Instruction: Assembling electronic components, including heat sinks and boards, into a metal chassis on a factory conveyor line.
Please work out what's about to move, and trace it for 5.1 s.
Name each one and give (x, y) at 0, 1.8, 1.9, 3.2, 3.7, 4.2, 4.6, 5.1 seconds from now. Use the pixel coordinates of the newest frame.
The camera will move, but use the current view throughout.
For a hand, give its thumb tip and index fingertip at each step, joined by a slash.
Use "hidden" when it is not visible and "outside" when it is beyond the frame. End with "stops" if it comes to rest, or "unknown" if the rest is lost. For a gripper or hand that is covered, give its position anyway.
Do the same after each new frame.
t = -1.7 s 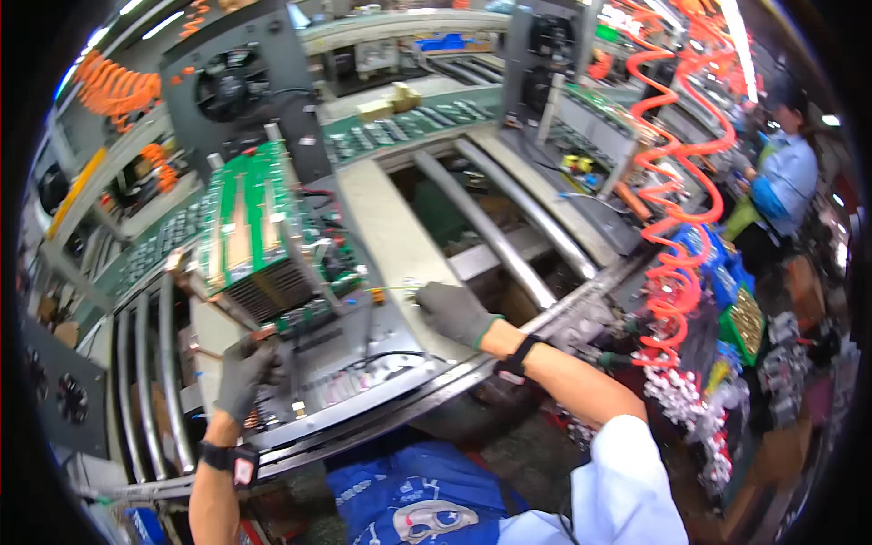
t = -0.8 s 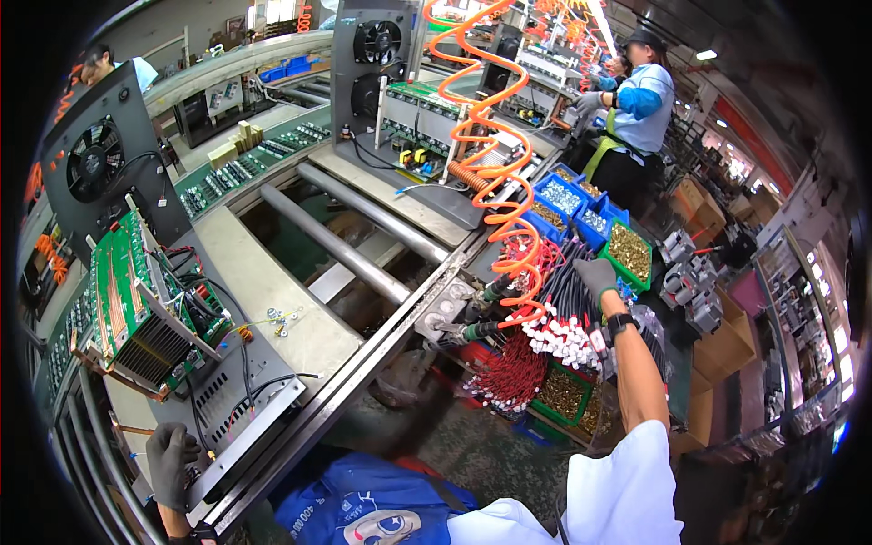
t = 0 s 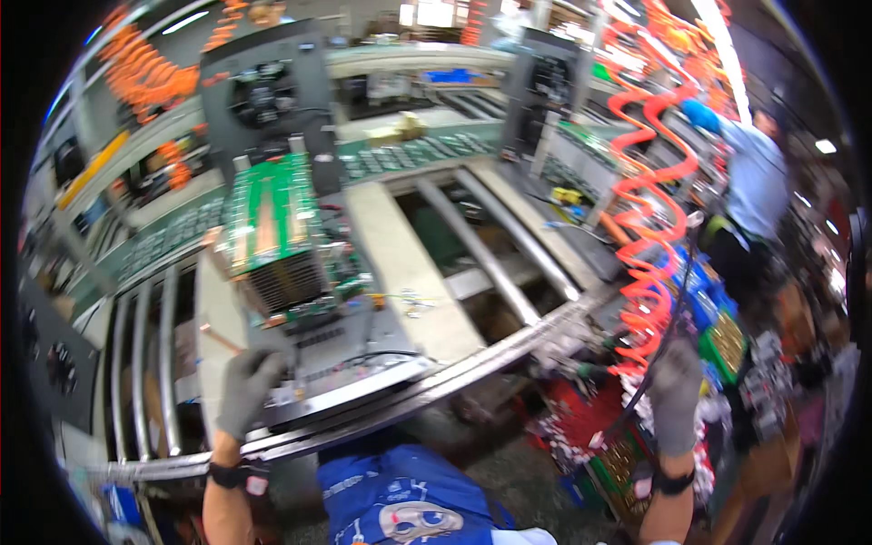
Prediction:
black cable with white connector: (673, 324) (297, 449) (298, 449) (290, 449) (288, 409) (285, 412) stops
left hand: (277, 358)/(283, 361) (305, 366)/(320, 376) (306, 366)/(322, 376) (299, 359)/(308, 376) (289, 336)/(297, 343) (283, 328)/(293, 336) (282, 318)/(288, 325) (279, 319)/(288, 329)
right hand: (652, 363)/(653, 358) (311, 339)/(301, 346) (310, 340)/(300, 347) (302, 331)/(307, 347) (305, 328)/(301, 335) (305, 327)/(299, 331) (302, 323)/(296, 330) (294, 326)/(290, 333)

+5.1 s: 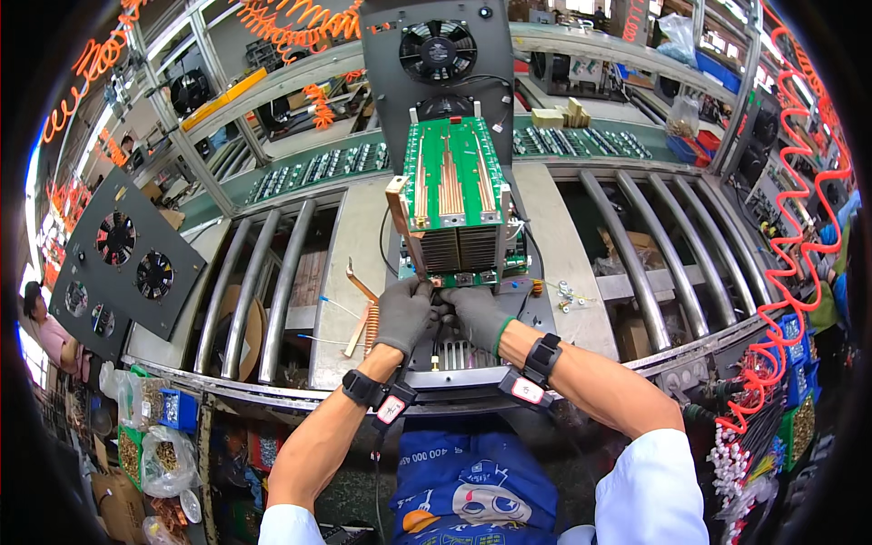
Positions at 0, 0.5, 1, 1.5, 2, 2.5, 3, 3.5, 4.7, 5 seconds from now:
black cable with white connector: (403, 368) (407, 369) (434, 381) (438, 385) (447, 382) (447, 382) (446, 386) (441, 382) (465, 381) (460, 381)
left hand: (431, 281)/(436, 292) (429, 279)/(437, 293) (429, 281)/(442, 290) (436, 291)/(447, 290) (441, 293)/(451, 291) (443, 292)/(455, 288) (443, 294)/(454, 290) (440, 293)/(449, 290) (452, 291)/(462, 294) (450, 290)/(460, 291)
right hand: (442, 290)/(436, 296) (441, 292)/(436, 295) (562, 301)/(559, 299) (566, 286)/(568, 280) (559, 283)/(562, 284) (448, 289)/(449, 283) (525, 269)/(521, 263) (585, 306)/(589, 300) (442, 283)/(445, 279) (440, 281)/(456, 280)

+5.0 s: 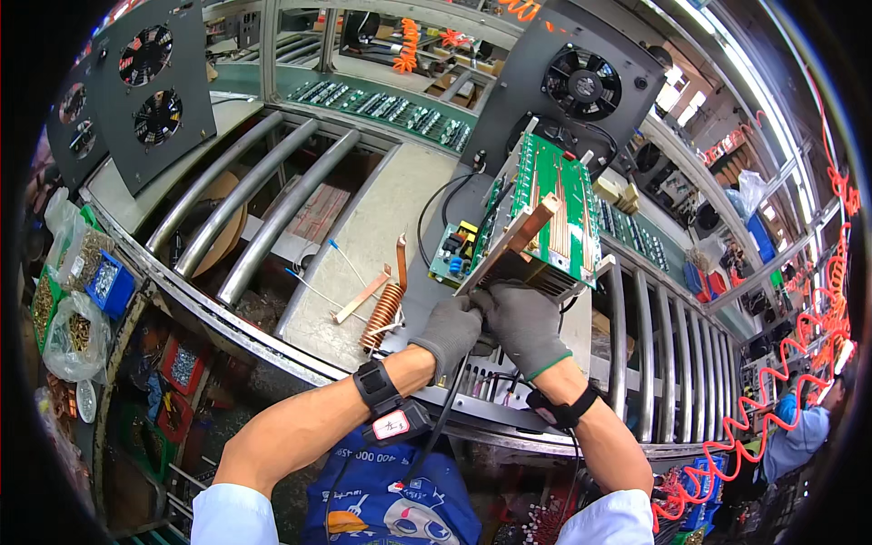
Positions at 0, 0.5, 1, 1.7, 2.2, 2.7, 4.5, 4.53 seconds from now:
left hand: (482, 309)/(489, 313) (484, 311)/(491, 313) (481, 311)/(491, 312) (483, 313)/(493, 314) (482, 315)/(491, 314) (475, 315)/(484, 314) (472, 290)/(461, 266) (477, 292)/(466, 265)
right hand: (484, 298)/(495, 304) (490, 308)/(486, 294) (496, 299)/(499, 300) (480, 294)/(489, 298) (493, 307)/(494, 308) (579, 344)/(576, 341) (579, 350)/(574, 350) (580, 353)/(572, 353)

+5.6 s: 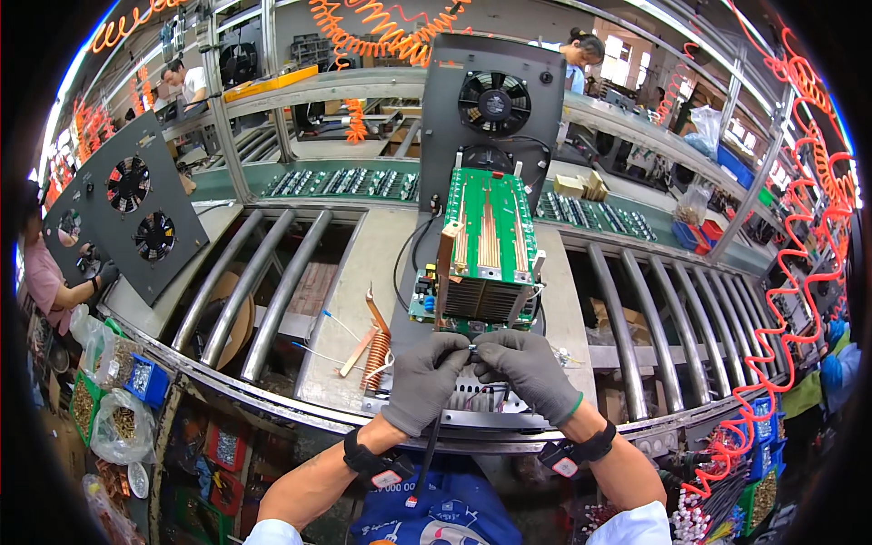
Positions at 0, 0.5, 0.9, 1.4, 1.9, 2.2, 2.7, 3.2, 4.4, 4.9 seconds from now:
small silver bolt: (471, 347) (470, 350) (472, 340) (465, 266) hidden hidden hidden hidden hidden hidden
left hand: (465, 357)/(465, 345) (468, 357)/(472, 347) (470, 348)/(474, 338) (452, 294)/(462, 291) (452, 285)/(459, 279) (453, 286)/(458, 278) (444, 287)/(452, 278) (455, 285)/(463, 276) (452, 282)/(460, 275) (446, 282)/(456, 273)
right hand: (485, 348)/(477, 346) (478, 351)/(473, 344) (479, 343)/(479, 335) (478, 266)/(475, 256) (468, 268)/(469, 261) (464, 268)/(467, 262) (460, 280)/(466, 264) (462, 281)/(467, 266) (457, 265)/(464, 261) (460, 263)/(467, 258)

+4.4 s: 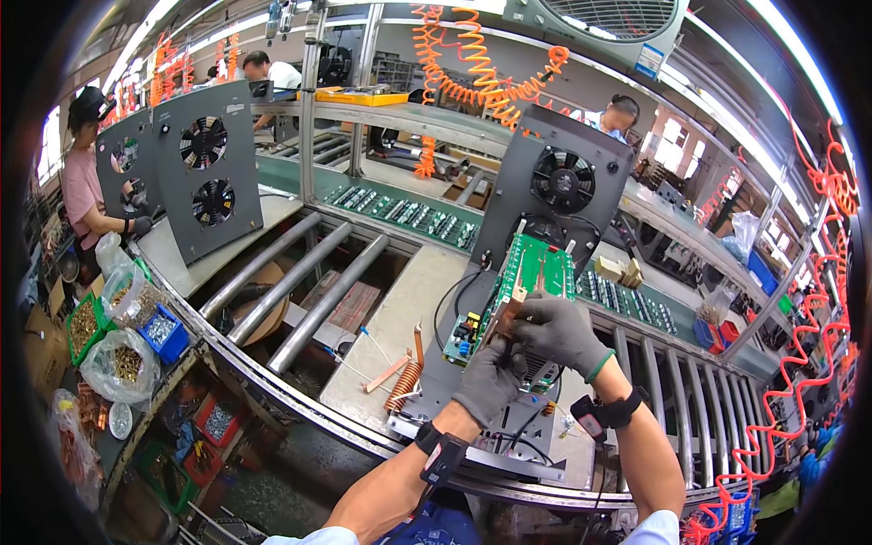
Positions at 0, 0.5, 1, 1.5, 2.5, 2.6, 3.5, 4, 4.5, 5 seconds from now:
left hand: (500, 336)/(509, 332) (495, 335)/(505, 329) (495, 334)/(504, 330) (494, 337)/(502, 337) (496, 335)/(493, 322) (496, 335)/(493, 322) (493, 334)/(492, 319) (494, 333)/(491, 321) (494, 331)/(492, 318) (409, 374)/(390, 377)
right hand: (513, 324)/(519, 322) (514, 322)/(520, 319) (511, 323)/(515, 317) (507, 338)/(506, 327) (511, 326)/(511, 321) (512, 325)/(512, 321) (509, 324)/(512, 320) (506, 323)/(511, 320) (509, 322)/(514, 317) (461, 380)/(460, 370)

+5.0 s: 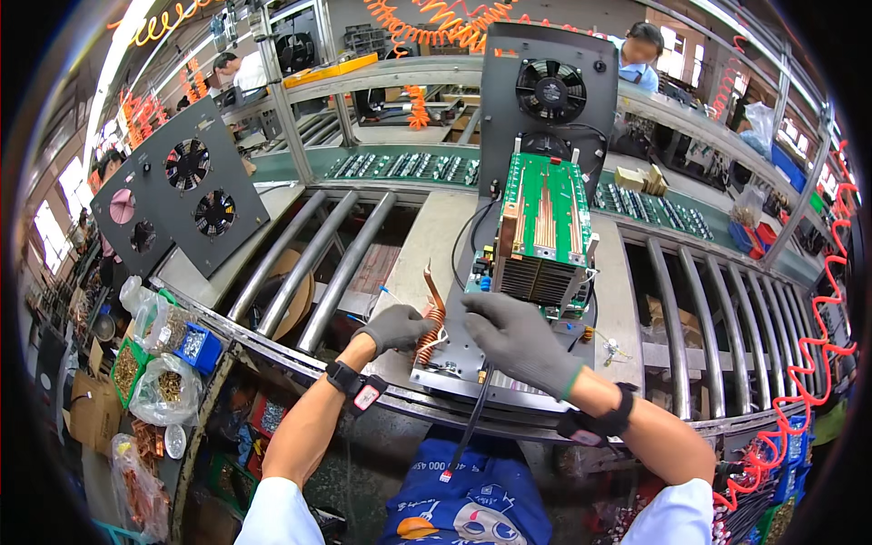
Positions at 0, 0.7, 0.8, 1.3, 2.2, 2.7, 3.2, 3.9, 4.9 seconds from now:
copper coil with leads: (429, 334) (429, 316) (430, 317) (431, 318) (453, 324) (445, 327) (447, 326) (447, 328) (441, 335)
left hand: (433, 323)/(416, 331) (448, 321)/(434, 330) (448, 320)/(435, 329) (451, 320)/(437, 329) (466, 316)/(457, 325) (464, 322)/(441, 333) (462, 321)/(444, 302) (461, 310)/(450, 297) (464, 307)/(461, 295)
right hand: (472, 317)/(473, 307) (457, 263)/(442, 294) (452, 262)/(442, 293) (454, 255)/(444, 288) (476, 263)/(473, 272) (456, 350)/(460, 348) (449, 390)/(462, 364) (447, 390)/(462, 369) (450, 390)/(459, 372)

